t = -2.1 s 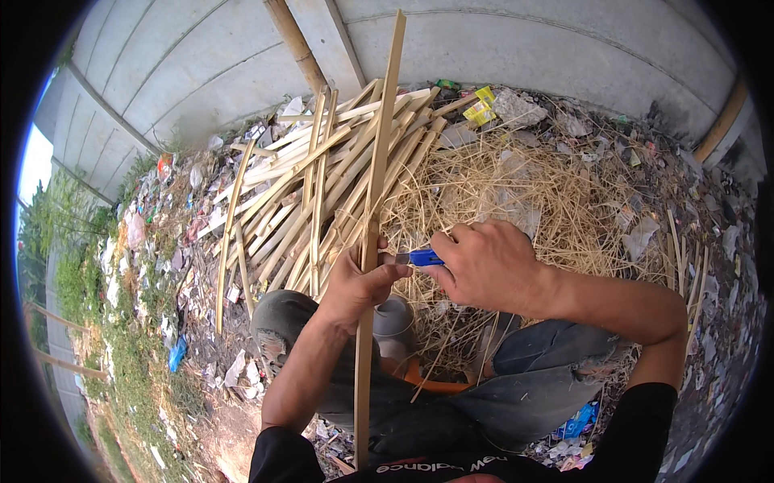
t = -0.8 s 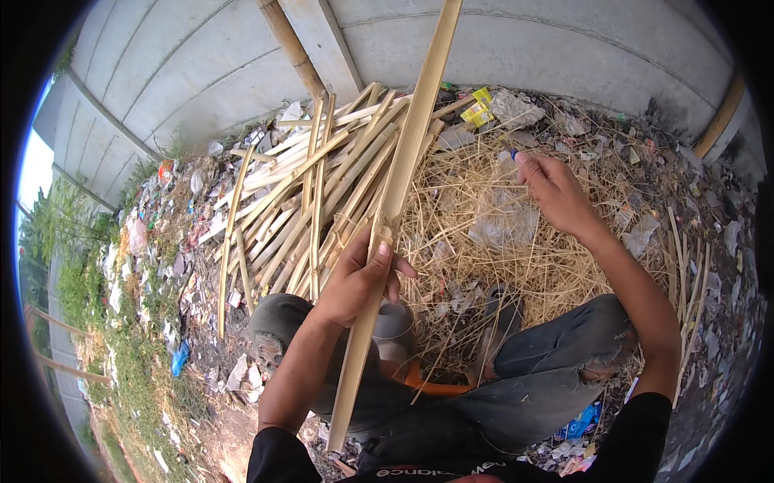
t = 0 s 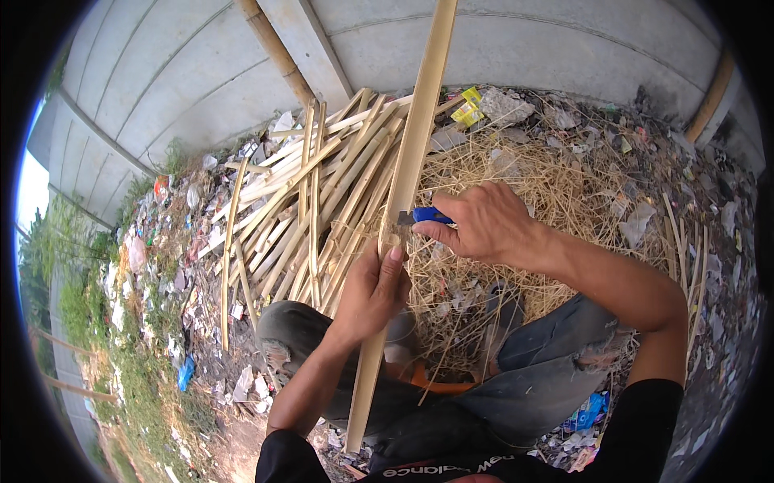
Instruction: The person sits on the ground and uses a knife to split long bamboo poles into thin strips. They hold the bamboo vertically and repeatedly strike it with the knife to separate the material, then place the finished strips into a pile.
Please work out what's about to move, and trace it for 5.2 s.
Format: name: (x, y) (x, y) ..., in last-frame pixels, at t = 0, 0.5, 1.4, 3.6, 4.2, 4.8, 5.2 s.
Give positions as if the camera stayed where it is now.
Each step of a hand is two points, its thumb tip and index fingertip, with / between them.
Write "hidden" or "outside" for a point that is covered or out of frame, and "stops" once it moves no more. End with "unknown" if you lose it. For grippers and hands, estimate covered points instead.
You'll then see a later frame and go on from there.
long bamboo strip: (398, 215) (446, 282) (415, 247) (418, 255) (419, 230) (407, 236) (426, 249)
blue utility knife: (427, 216) (553, 112) (428, 271) (439, 253) (480, 172) (424, 240) (437, 265)
left hand: (397, 249)/(400, 265) (403, 358)/(406, 368) (422, 314)/(410, 267) (412, 320)/(421, 288) (416, 315)/(424, 275) (412, 298)/(415, 262) (420, 315)/(423, 277)
right hand: (421, 230)/(452, 218) (547, 112)/(560, 139) (429, 276)/(457, 267) (433, 266)/(462, 264) (460, 186)/(488, 206) (420, 240)/(450, 235) (433, 259)/(464, 255)

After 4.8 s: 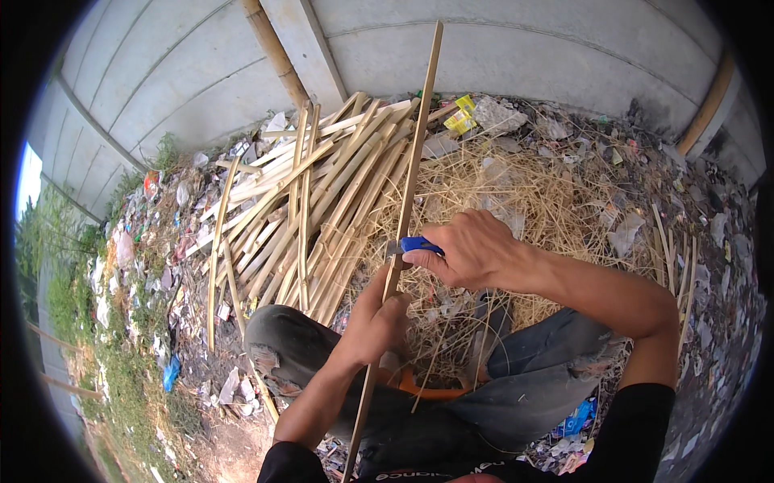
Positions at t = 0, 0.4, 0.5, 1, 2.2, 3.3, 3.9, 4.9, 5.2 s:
long bamboo strip: (400, 242) (419, 255) (419, 239) (461, 309) (408, 241) (358, 227) (385, 218) (383, 227) (376, 228)
blue utility knife: (417, 245) (429, 271) (433, 245) (606, 124) (429, 229) (436, 223) (447, 192) (428, 229) (436, 221)
left hand: (404, 303)/(407, 268) (411, 320)/(415, 282) (407, 324)/(411, 286) (397, 394)/(401, 365) (395, 287)/(408, 281) (387, 213)/(381, 210) (413, 233)/(399, 217) (415, 229)/(393, 216) (405, 240)/(387, 225)
right hand: (414, 246)/(443, 242) (426, 264)/(456, 262) (430, 245)/(461, 246) (595, 120)/(598, 152) (428, 220)/(456, 225) (432, 231)/(461, 232) (446, 201)/(463, 205) (427, 235)/(439, 234) (438, 224)/(453, 226)

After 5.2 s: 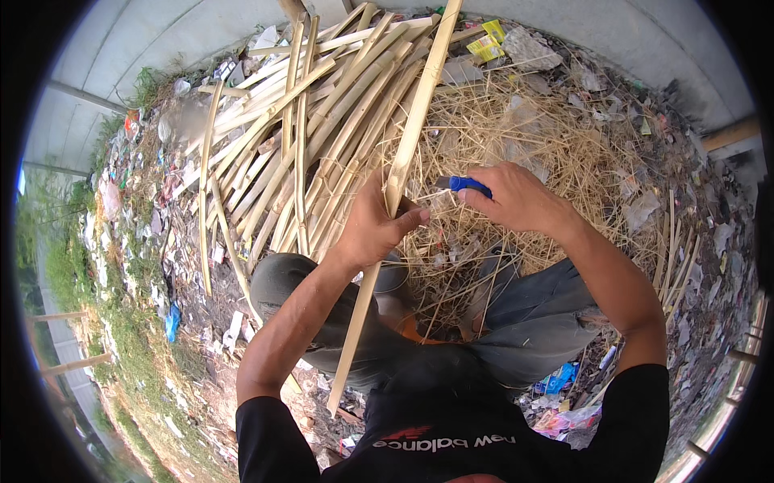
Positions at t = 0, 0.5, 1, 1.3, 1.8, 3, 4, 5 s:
long bamboo strip: (394, 191) (411, 182) (395, 192) (421, 207) (436, 233) (446, 192) (395, 193) (440, 230)
blue utility knife: (466, 185) (455, 160) (421, 190) (538, 65) (627, 101) (575, 64) (471, 129) (629, 107)
left hand: (430, 212)/(407, 185) (427, 223)/(410, 195) (398, 241)/(395, 213) (404, 266)/(396, 233) (394, 265)/(400, 244) (398, 252)/(395, 220) (383, 237)/(365, 211) (401, 291)/(396, 248)
right hand: (468, 190)/(484, 192) (447, 168)/(471, 177) (424, 177)/(454, 183) (535, 67)/(543, 97) (621, 90)/(607, 109) (572, 69)/(572, 98) (459, 140)/(480, 151) (634, 90)/(614, 105)

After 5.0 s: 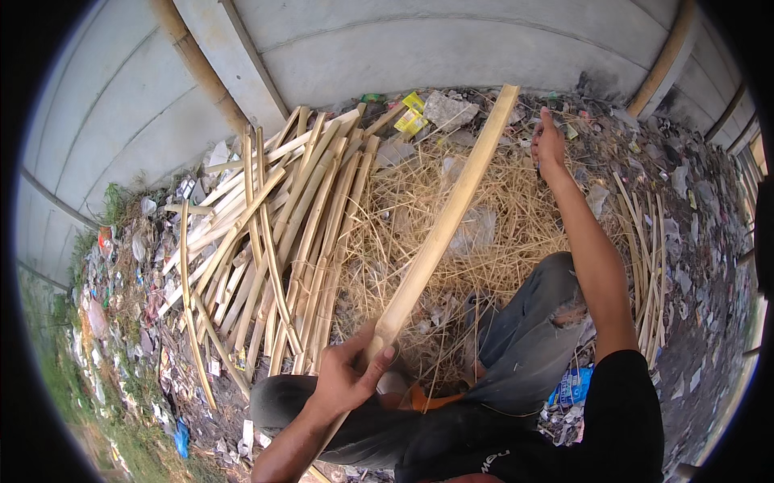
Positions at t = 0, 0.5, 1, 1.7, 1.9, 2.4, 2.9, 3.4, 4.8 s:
long bamboo strip: (409, 292) (379, 277) (369, 280) (420, 295) (410, 292) (361, 281) (356, 292) (395, 309) (377, 306)
blue utility knife: (541, 124) (421, 192) (405, 190) (525, 113) (519, 114) (388, 242) (370, 275) (463, 127) (414, 152)
left hand: (391, 352)/(377, 319) (369, 341)/(379, 316) (365, 339)/(372, 314) (392, 357)/(397, 343) (392, 346)/(389, 326) (373, 326)/(369, 319) (371, 327)/(363, 325) (390, 352)/(377, 347) (374, 350)/(378, 341)
right hand: (540, 107)/(528, 129) (395, 199)/(399, 213) (386, 218)/(413, 230) (521, 107)/(519, 141) (520, 109)/(516, 133) (381, 254)/(405, 255) (369, 274)/(396, 275) (459, 132)/(479, 158) (400, 172)/(420, 191)

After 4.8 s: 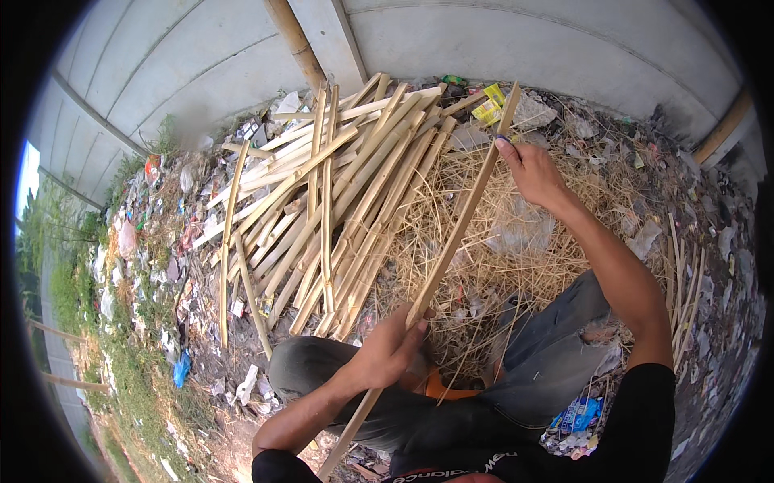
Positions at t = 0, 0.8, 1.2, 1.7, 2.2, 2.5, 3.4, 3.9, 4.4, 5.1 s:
long bamboo strip: (433, 280) (442, 290) (450, 287) (408, 273) (409, 270) (416, 276) (443, 287) (457, 268) (439, 258) (419, 259)
blue utility knife: (501, 139) (544, 123) (600, 145) (532, 180) (433, 280) (456, 209) (537, 127) (562, 122) (488, 177) (425, 277)
left hand: (419, 323)/(423, 316) (426, 330)/(434, 322) (424, 337)/(432, 330) (415, 303)/(406, 285) (420, 300)/(410, 278) (419, 311)/(410, 284) (430, 342)/(422, 306) (431, 334)/(438, 313) (418, 314)/(439, 313) (400, 306)/(423, 312)
right hand: (486, 154)/(498, 178) (540, 119)/(543, 137) (594, 133)/(594, 156) (529, 192)/(550, 199) (431, 284)/(456, 280) (444, 231)/(465, 241) (536, 128)/(545, 158) (558, 125)/(560, 149) (480, 184)/(496, 202) (420, 280)/(452, 278)

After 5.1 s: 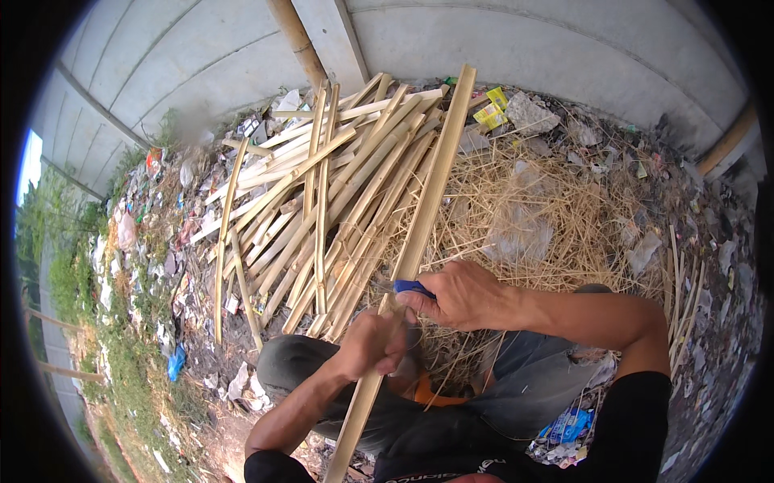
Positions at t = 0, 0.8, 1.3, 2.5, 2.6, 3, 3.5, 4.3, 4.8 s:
long bamboo strip: (406, 268) (446, 313) (333, 277) (404, 218) (409, 219) (408, 219) (367, 208) (376, 223) (350, 238)
blue utility knife: (411, 287) (608, 122) (514, 170) (442, 236) (442, 227) (438, 232) (424, 230) (402, 227) (395, 295)
left hand: (386, 315)/(409, 321) (391, 373)/(407, 378) (325, 290)/(329, 275) (394, 129)/(414, 141) (404, 130)/(421, 144) (403, 121)/(416, 139) (326, 69)/(343, 82) (364, 93)/(374, 107) (321, 96)/(333, 108)
right hand: (405, 290)/(440, 288) (599, 119)/(596, 146) (495, 196)/(508, 164) (437, 243)/(445, 235) (436, 233)/(451, 229) (430, 236)/(454, 240) (425, 328)/(448, 318) (392, 242)/(416, 241) (387, 304)/(415, 299)

